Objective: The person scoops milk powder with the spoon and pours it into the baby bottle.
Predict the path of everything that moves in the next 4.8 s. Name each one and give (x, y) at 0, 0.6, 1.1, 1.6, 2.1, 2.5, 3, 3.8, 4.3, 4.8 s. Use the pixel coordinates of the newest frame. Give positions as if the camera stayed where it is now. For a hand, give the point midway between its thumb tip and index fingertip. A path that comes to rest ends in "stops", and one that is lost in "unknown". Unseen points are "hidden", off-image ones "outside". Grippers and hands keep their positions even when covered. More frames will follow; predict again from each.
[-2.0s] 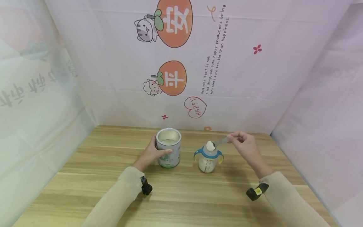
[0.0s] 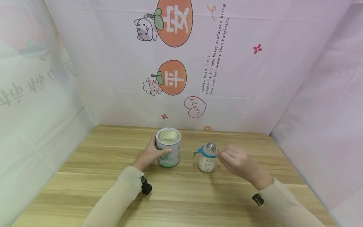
metal measuring spoon: (215, 150) (218, 148) (217, 144) (215, 139) (209, 136) (200, 133) (189, 131) (177, 132) (175, 132) (174, 136)
right hand: (221, 156) (225, 152) (229, 144) (231, 135) (225, 131) (215, 128) (203, 125) (189, 124) (187, 125) (182, 129)

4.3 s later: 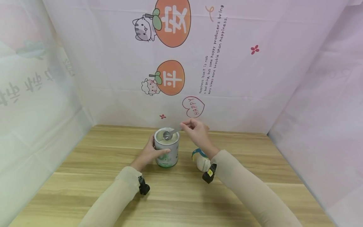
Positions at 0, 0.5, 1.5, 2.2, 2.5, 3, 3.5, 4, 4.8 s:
metal measuring spoon: (174, 132) (172, 136) (170, 140) (167, 140) (167, 141) (166, 141) (164, 141) (165, 139) (170, 137)
right hand: (185, 125) (180, 129) (173, 135) (169, 140) (169, 141) (169, 142) (168, 141) (169, 136) (179, 130)

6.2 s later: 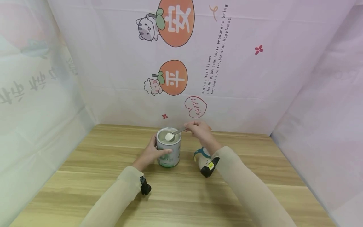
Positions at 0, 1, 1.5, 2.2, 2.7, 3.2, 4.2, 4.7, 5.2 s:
metal measuring spoon: (177, 132) (195, 131) (206, 134) (217, 139) (218, 142) (217, 145) (217, 151) stops
right hand: (189, 126) (208, 125) (219, 130) (231, 134) (233, 137) (231, 140) (223, 154) stops

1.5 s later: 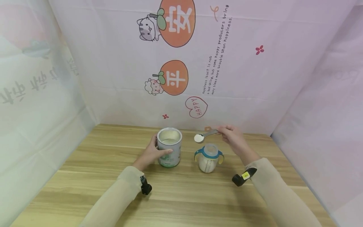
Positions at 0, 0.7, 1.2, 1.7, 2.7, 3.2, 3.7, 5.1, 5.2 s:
metal measuring spoon: (206, 134) (217, 139) (219, 142) (218, 145) (218, 151) (216, 152) (216, 151) (214, 136) (213, 135)
right hand: (219, 130) (232, 134) (233, 137) (231, 140) (224, 154) (222, 157) (224, 156) (231, 132) (229, 131)

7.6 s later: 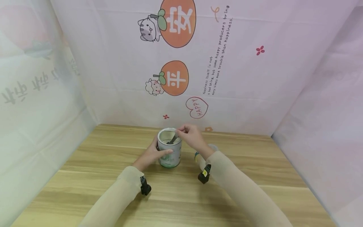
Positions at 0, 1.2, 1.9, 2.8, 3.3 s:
right hand: (179, 133) (178, 137) (181, 134) (192, 136) (206, 140)

